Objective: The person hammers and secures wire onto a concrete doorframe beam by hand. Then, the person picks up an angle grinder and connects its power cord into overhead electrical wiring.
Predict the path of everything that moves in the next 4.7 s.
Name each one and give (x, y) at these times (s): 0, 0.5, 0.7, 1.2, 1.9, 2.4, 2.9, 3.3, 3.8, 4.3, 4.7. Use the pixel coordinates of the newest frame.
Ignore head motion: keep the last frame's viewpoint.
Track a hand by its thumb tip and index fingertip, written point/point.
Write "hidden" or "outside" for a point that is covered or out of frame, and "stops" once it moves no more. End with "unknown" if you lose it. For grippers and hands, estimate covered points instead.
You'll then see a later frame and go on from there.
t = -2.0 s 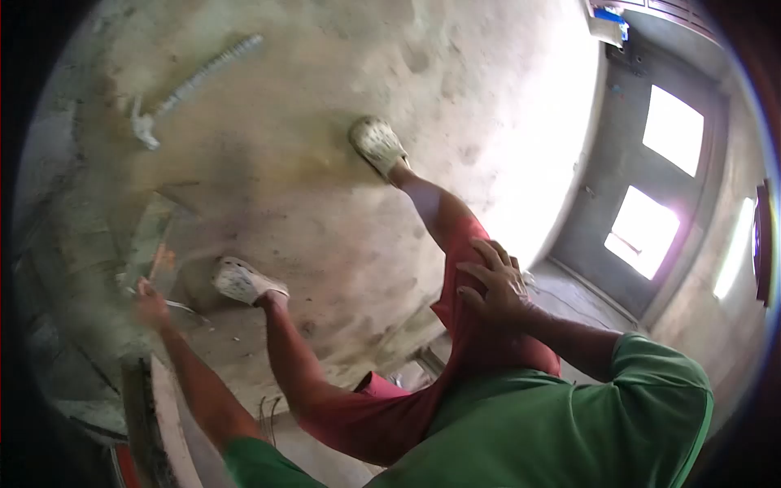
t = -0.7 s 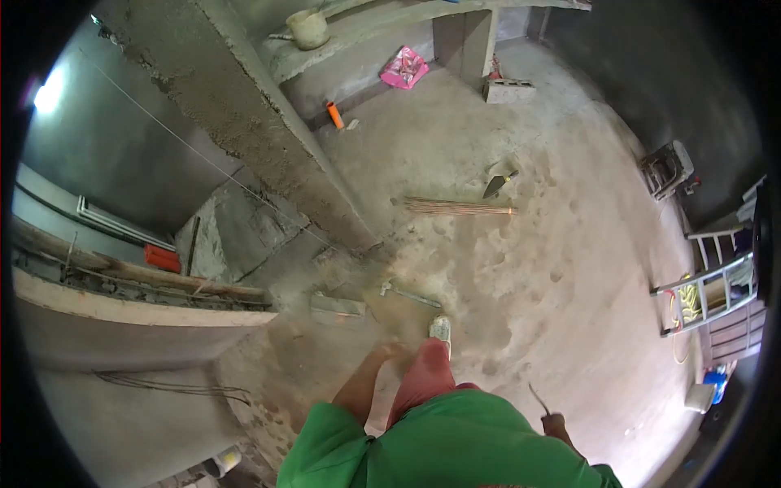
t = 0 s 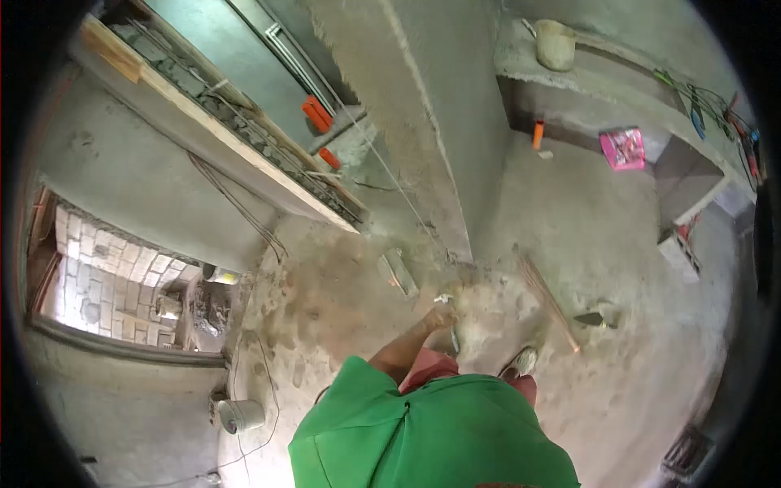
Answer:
hooked rebar tying tool with loop handle: (543, 412) (632, 331) (632, 293) (636, 272) (649, 164) (605, 37) (558, 8) (544, 5) (528, 15) (543, 4) (553, 18)
bundle of thin tie wires: hidden hidden hidden hidden (518, 39) (579, 44) (580, 41) (558, 37) (551, 37) (561, 35) (548, 54)
left hand: (455, 319)/(452, 317) (512, 257)/(511, 257) (546, 110)/(540, 116) (516, 41)/(507, 37) (524, 41)/(513, 39) (572, 33)/(567, 34) (575, 36)/(575, 34) (553, 32)/(549, 27) (546, 31)/(542, 25) (559, 27)/(556, 27) (542, 47)/(530, 44)
right hand: (535, 432)/(532, 435) (626, 351)/(622, 354) (634, 316)/(631, 322) (641, 291)/(640, 298) (661, 180)/(663, 186) (633, 73)/(636, 76) (577, 29)/(577, 35) (564, 32)/(565, 35) (558, 35)/(555, 35) (564, 29)/(564, 30) (572, 41)/(573, 46)

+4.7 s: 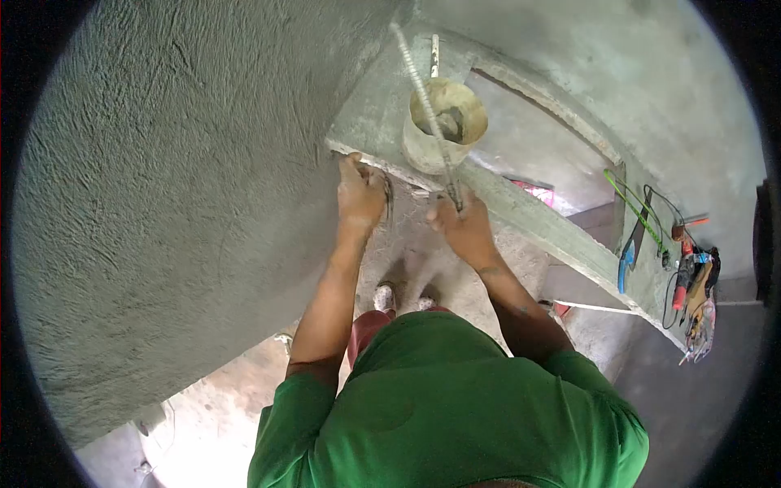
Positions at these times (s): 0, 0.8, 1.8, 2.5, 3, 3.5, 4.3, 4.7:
hooked rebar tying tool with loop handle: (432, 120) (430, 254) (243, 455) (180, 430) (153, 376) (131, 326) (170, 319) (179, 329)
single piece of thin tie wire: hidden hidden (269, 469) (199, 444) (169, 392) (141, 347) (138, 257) (141, 244)
left hand: (380, 177)/(363, 160) (417, 332)/(406, 313) (263, 470)/(258, 462) (189, 443)/(192, 440) (166, 386)/(162, 381) (139, 339)/(144, 338) (138, 257)/(139, 256) (144, 243)/(145, 242)
right hand: (441, 198)/(439, 203) (457, 308)/(459, 309) (273, 470)/(276, 466) (205, 443)/(211, 443) (170, 396)/(175, 401) (137, 347)/(139, 349) (171, 343)/(175, 348) (176, 347)/(178, 353)

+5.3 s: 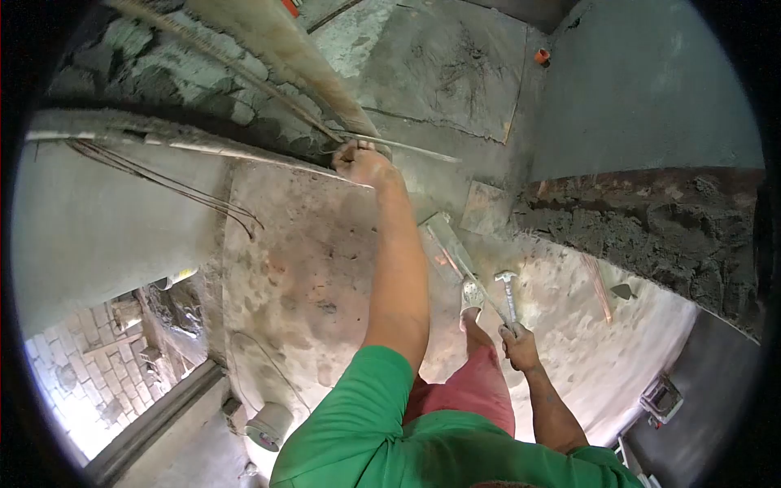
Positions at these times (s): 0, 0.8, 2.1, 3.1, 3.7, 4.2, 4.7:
hooked rebar tying tool with loop handle: (491, 301) (414, 175) (413, 210) (402, 231) (403, 205) (399, 189) (405, 186)
left hand: (353, 148)/(347, 148) (352, 153)/(338, 143) (368, 147)/(341, 157) (366, 147)/(353, 151) (331, 164)/(345, 145) (340, 149)/(350, 142) (342, 150)/(352, 141)
right hand: (504, 328)/(504, 334) (437, 211)/(432, 216) (425, 232)/(425, 240) (408, 256)/(408, 267) (427, 237)/(429, 249) (431, 225)/(433, 227) (438, 233)/(441, 222)

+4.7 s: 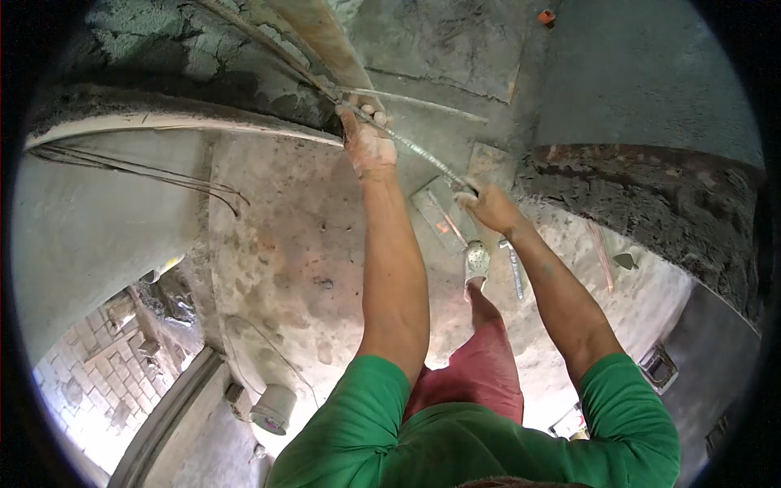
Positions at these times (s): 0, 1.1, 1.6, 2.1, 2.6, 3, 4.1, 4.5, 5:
hooked rebar tying tool with loop handle: (420, 150) (417, 154) (395, 176) (413, 159) (406, 190) (410, 181) (399, 191) (368, 191) (381, 196)
left hand: (339, 108)/(352, 97) (339, 110)/(352, 103) (334, 119)/(356, 103) (344, 111)/(353, 97) (350, 107)/(356, 101) (353, 109)/(362, 103) (381, 152)/(384, 152) (360, 159)/(373, 157) (370, 153)/(378, 153)
right hand: (458, 206)/(459, 192) (454, 195)/(456, 188) (431, 231)/(432, 238) (465, 221)/(476, 209) (435, 243)/(426, 263) (430, 242)/(454, 231) (430, 236)/(441, 235) (393, 258)/(398, 247) (401, 242)/(409, 232)

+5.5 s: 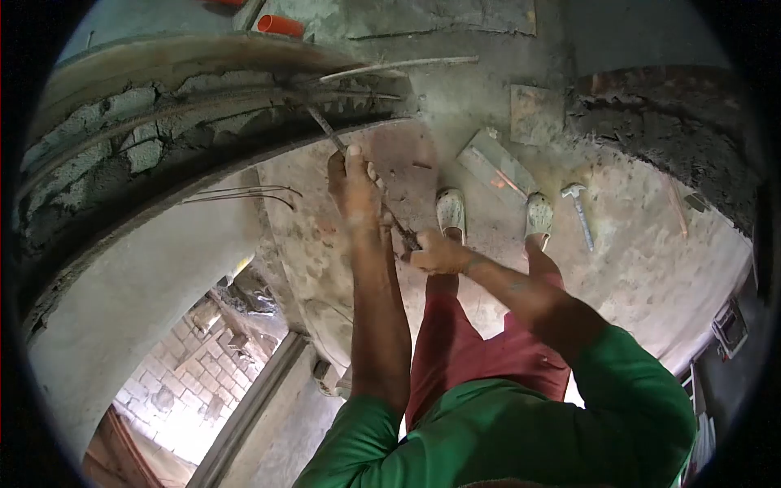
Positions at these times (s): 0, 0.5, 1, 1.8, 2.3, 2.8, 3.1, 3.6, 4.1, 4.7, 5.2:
hooked rebar tying tool with loop handle: (364, 181) (387, 186) (564, 248) (586, 252) (567, 274) (575, 264) (567, 230) (535, 223) stops
metal claw hammer: (581, 216) (581, 216) (581, 216) (581, 216) (581, 216) (581, 216) (581, 216) (579, 214) (559, 274) (524, 166) (542, 171)
left hand: (349, 147)/(358, 152) (351, 178)/(355, 168) (321, 97)/(335, 86) (317, 87)/(314, 81) (316, 77)/(305, 76) (348, 77)/(342, 73) (328, 75)/(330, 67) (391, 186)/(372, 164) (398, 88)/(393, 69) (383, 83)/(380, 79) (374, 94)/(377, 73)
right hand: (407, 259)/(413, 256) (439, 234)/(447, 220) (546, 307)/(555, 306) (575, 294)/(578, 300) (566, 304)/(571, 310) (574, 279)/(578, 284) (577, 245)/(579, 238) (580, 220)/(584, 212) (553, 255)/(555, 248) (533, 172)/(523, 172) (545, 172)/(537, 172)

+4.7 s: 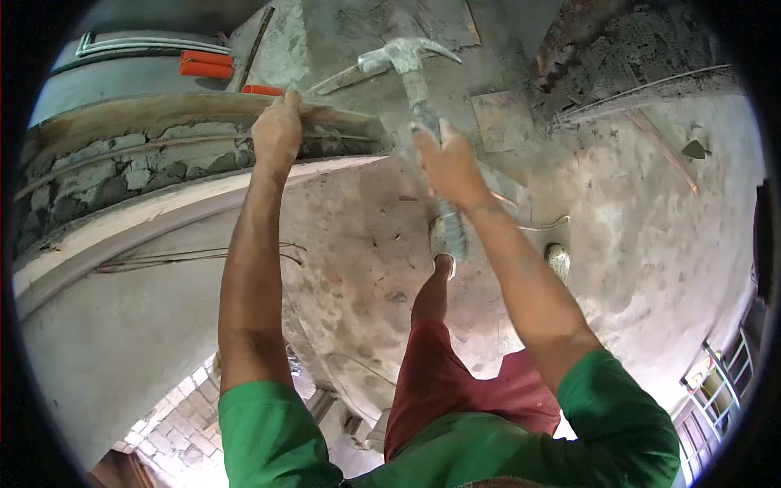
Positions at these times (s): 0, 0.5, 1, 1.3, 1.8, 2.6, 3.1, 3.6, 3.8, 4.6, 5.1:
metal claw hammer: (428, 132) (451, 131) (490, 181) (585, 325) (587, 376) (589, 343) (589, 335) (594, 323) (592, 325) (582, 328) (594, 343)
single piece of thin tie wire: (250, 136) (250, 136) (250, 136) (250, 136) (262, 133) (258, 135) (264, 134) (254, 133) (257, 132) (272, 131) hidden
left hand: (294, 106)/(294, 104) (297, 118)/(293, 100) (296, 109)/(293, 105) (328, 123)/(304, 115) (257, 135)/(279, 135) (262, 128)/(267, 130) (271, 126)/(274, 130) (250, 131)/(261, 126) (254, 131)/(263, 128) (282, 125)/(278, 123) (380, 181)/(375, 174)
right hand: (423, 127)/(429, 137) (439, 123)/(448, 135) (482, 185)/(484, 186) (574, 303)/(578, 311) (577, 362)/(580, 370) (582, 334)/(588, 337) (581, 329)/(585, 334) (586, 316)/(590, 321) (583, 320)/(587, 326) (576, 319)/(580, 323) (588, 332)/(591, 337)

